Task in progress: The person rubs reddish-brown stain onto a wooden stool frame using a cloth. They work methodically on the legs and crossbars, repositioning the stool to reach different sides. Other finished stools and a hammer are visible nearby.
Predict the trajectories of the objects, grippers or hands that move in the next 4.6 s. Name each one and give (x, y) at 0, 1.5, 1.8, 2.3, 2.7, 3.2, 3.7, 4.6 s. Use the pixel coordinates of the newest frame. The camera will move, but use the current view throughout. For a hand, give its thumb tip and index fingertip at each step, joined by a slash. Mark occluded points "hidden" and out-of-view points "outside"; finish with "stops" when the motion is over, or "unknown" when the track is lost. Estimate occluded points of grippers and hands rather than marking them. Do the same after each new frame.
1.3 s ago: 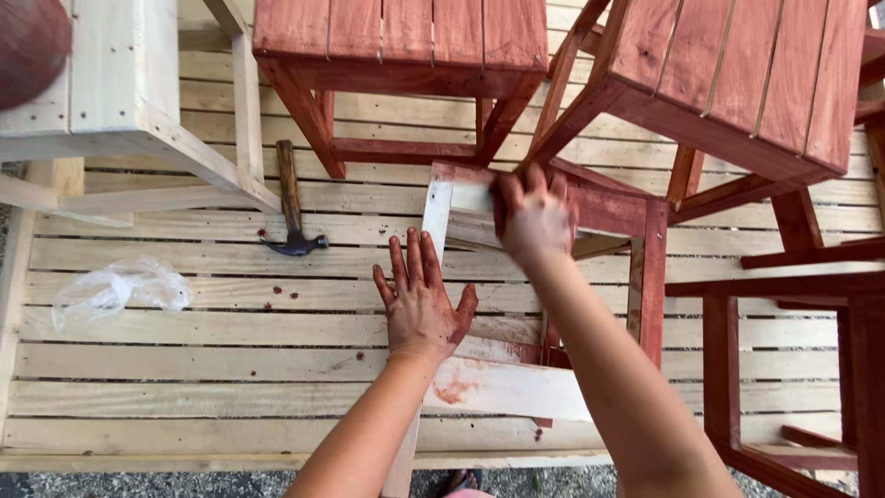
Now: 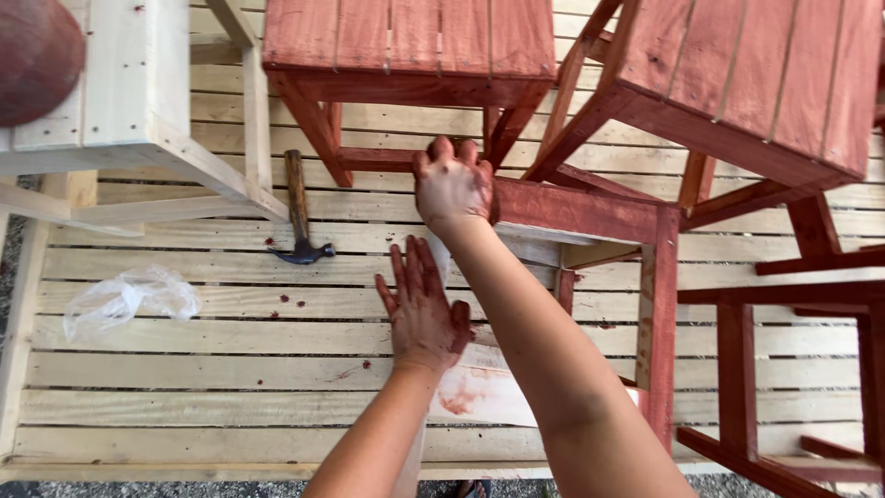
stain-soaked cloth: (456, 180) (472, 188) (625, 207) (564, 198) (435, 179) (441, 272) (449, 201) (439, 385)
left hand: (459, 309)/(415, 244) (452, 306)/(407, 244) (451, 304)/(410, 242) (455, 302)/(414, 241) (451, 293)/(402, 241) (422, 281)/(369, 248) (422, 282)/(375, 248) (309, 356)/(269, 335)
right hand: (425, 179)/(422, 164) (486, 201)/(464, 173) (616, 214)/(631, 191) (543, 194)/(564, 173) (428, 189)/(424, 171) (420, 288)/(431, 269) (437, 207)/(447, 181) (402, 387)/(405, 361)

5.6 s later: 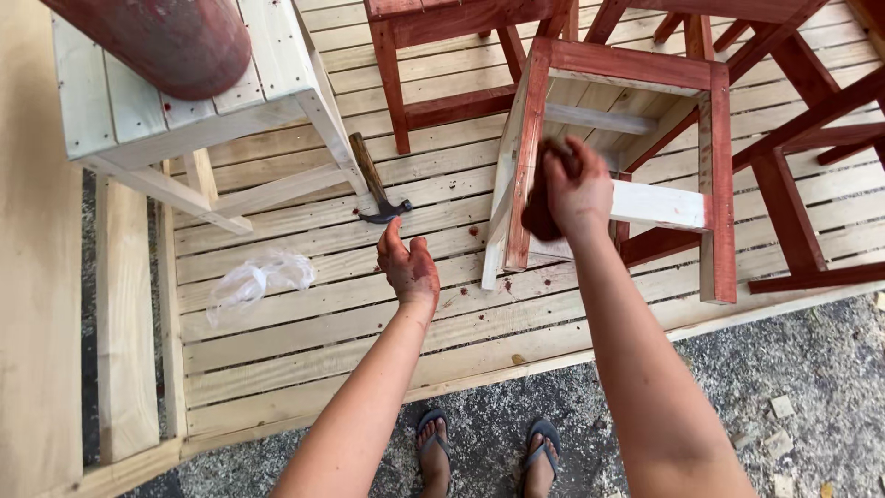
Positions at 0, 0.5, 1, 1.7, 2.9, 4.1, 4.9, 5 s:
partly stained wooden stool: (611, 152) (611, 152) (611, 152) (612, 131) (610, 163) (617, 168) (622, 179) (622, 179)
stain-soaked cloth: (548, 201) (516, 242) (557, 188) (517, 82) (493, 104) (508, 197) (519, 246) (526, 264)
left hand: (420, 239)/(398, 220) (427, 215)/(411, 198) (464, 216)/(459, 209) (489, 220)/(467, 215) (506, 269)/(511, 266) (504, 256)/(504, 250) (433, 272)/(431, 267) (436, 271)/(433, 265)
right hand: (544, 158)/(563, 139) (499, 254)/(523, 234) (558, 170)/(579, 159) (504, 81)/(516, 62) (485, 111)/(487, 94) (504, 209)/(509, 194) (511, 249)/(523, 235) (518, 268)/(527, 251)

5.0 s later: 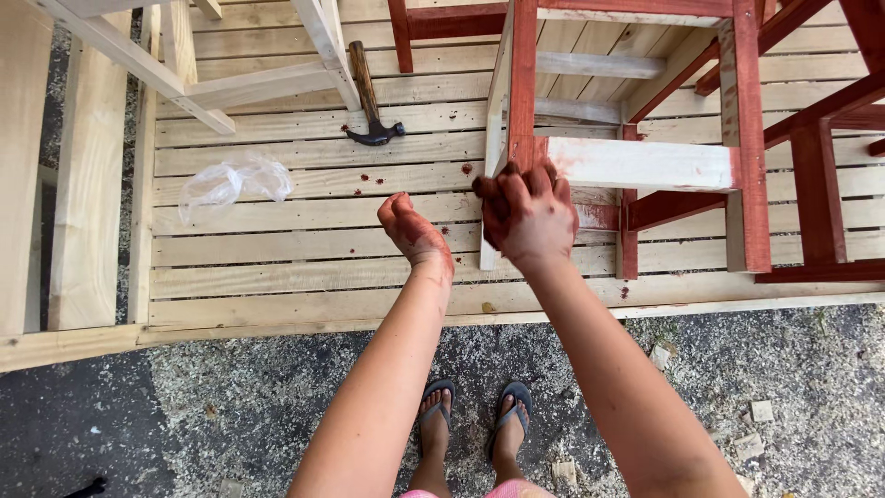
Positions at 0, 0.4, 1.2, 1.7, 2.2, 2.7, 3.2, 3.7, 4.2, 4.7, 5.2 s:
partly stained wooden stool: (625, 111) (625, 111) (625, 111) (625, 111) (625, 111) (625, 111) (596, 127) (595, 132) (605, 139) (601, 132) (597, 134)
stain-soaked cloth: (498, 201) (565, 248) (612, 163) (519, 208) (559, 177) (506, 132) (509, 271) (596, 207) (677, 174) (497, 211) (698, 148)
left hand: (403, 197)/(403, 193) (461, 190)/(460, 188) (421, 190)/(424, 191) (415, 187)/(418, 185) (404, 182)/(407, 180) (380, 191)/(383, 189) (423, 195)/(425, 194) (460, 227)/(459, 225) (481, 238)/(462, 231) stops
right hand: (488, 204)/(501, 185) (561, 230)/(580, 214) (595, 152)/(635, 136) (506, 225)/(512, 192) (549, 170)/(552, 132) (488, 157)/(505, 123) (495, 291)/(501, 270) (577, 208)/(591, 178) (661, 177)/(686, 161) (494, 235)/(501, 203) (683, 157)/(719, 141)

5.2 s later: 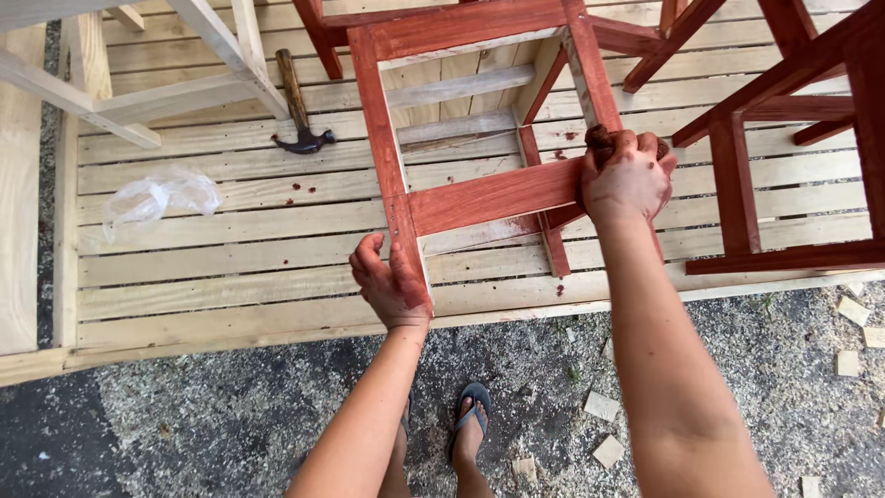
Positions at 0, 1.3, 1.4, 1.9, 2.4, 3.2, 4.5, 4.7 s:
partly stained wooden stool: (491, 141) (494, 140) (493, 141) (494, 132) (497, 137) (484, 139) (507, 153) (505, 154)
stain-soaked cloth: (603, 149) (486, 210) (552, 192) (416, 211) (573, 175) (518, 121) (467, 110) (432, 140)
left hand: (398, 246)/(381, 239) (396, 244)/(377, 239) (396, 244)/(376, 239) (396, 244)/(376, 237) (398, 241)/(377, 237) (506, 105)/(498, 97) (400, 46)/(399, 16) (360, 78)/(352, 71)
right hand: (589, 159)/(621, 142) (473, 218)/(476, 197) (537, 200)/(553, 174) (412, 219)/(421, 193) (563, 176)/(579, 154) (581, 83)/(567, 59) (506, 66)/(468, 81) (444, 102)/(419, 112)

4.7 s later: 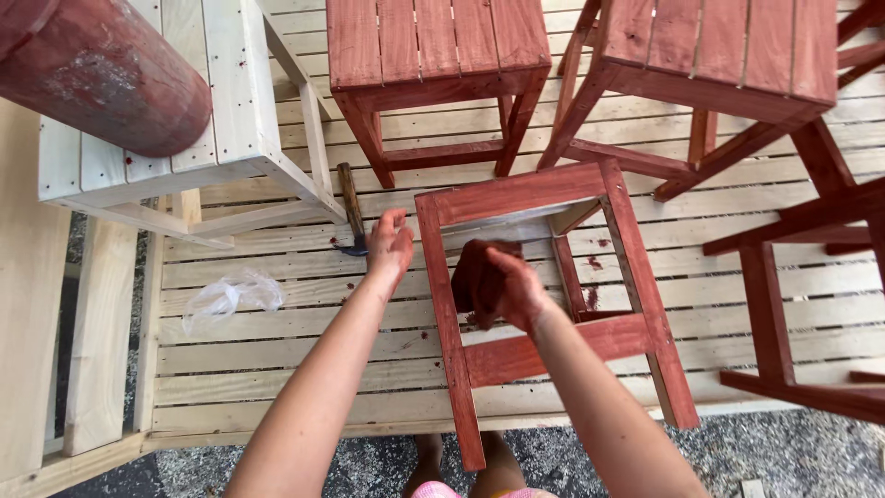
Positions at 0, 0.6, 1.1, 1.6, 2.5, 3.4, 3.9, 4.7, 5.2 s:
stain-soaked cloth: (480, 279) (456, 266) (447, 269) (462, 261) (471, 304) (468, 322) (482, 316) (476, 313) (471, 322)
left hand: (416, 217)/(407, 205) (390, 208)/(396, 215) (399, 204)/(407, 210) (394, 209)/(403, 207) (405, 207)/(416, 207) (404, 209)/(413, 206) (400, 216)/(408, 215) (399, 236)/(405, 238) (403, 230)/(412, 242)
right hand: (492, 251)/(468, 251) (455, 217)/(424, 235) (448, 215)/(432, 239) (459, 273)/(454, 276) (460, 311)/(454, 308) (458, 324)/(473, 339) (491, 296)/(492, 314) (466, 317)/(470, 334) (455, 327)/(454, 326)

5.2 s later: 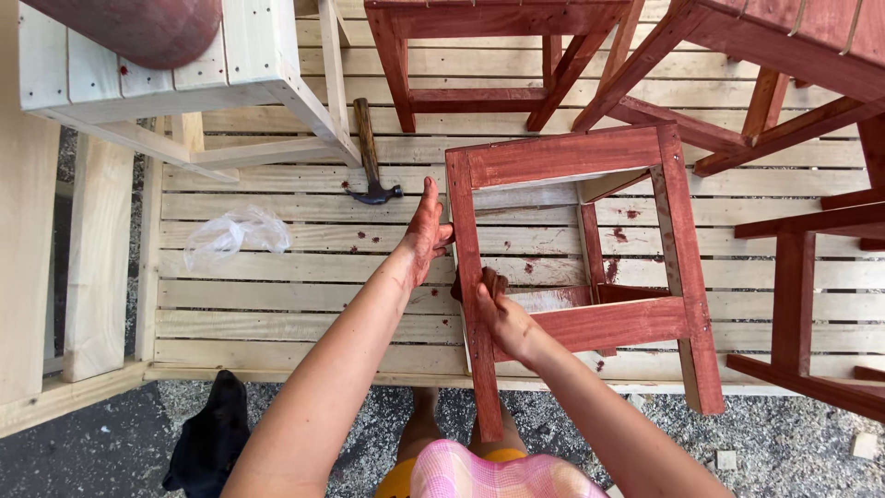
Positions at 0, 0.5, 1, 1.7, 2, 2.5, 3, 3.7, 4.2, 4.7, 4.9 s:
partly stained wooden stool: (577, 266) (576, 265) (579, 265) (569, 265) (573, 268) (573, 263) (573, 264) (565, 258) stops
stain-soaked cloth: (488, 284) (483, 219) (481, 228) (596, 199) (526, 207) (509, 214) (582, 198) (524, 200) (596, 196) (608, 191) (616, 199)
left hand: (426, 178)/(431, 192) (432, 176)/(443, 188) (418, 168)/(426, 183) (427, 152)/(429, 155) (433, 154)/(436, 159) (431, 151)/(436, 156) (439, 143)/(441, 146) (437, 137)/(442, 147) (446, 135)/(446, 139) (452, 127)/(449, 133) (452, 129)/(451, 137)
right hand: (473, 288)/(468, 286) (484, 174)/(458, 195) (496, 179)/(467, 200) (688, 162)/(647, 173) (572, 163)/(547, 186) (603, 158)/(572, 181) (650, 153)/(618, 176) (603, 155)/(582, 171) (669, 155)/(642, 154) (689, 150)/(663, 142) (681, 182)/(654, 169)

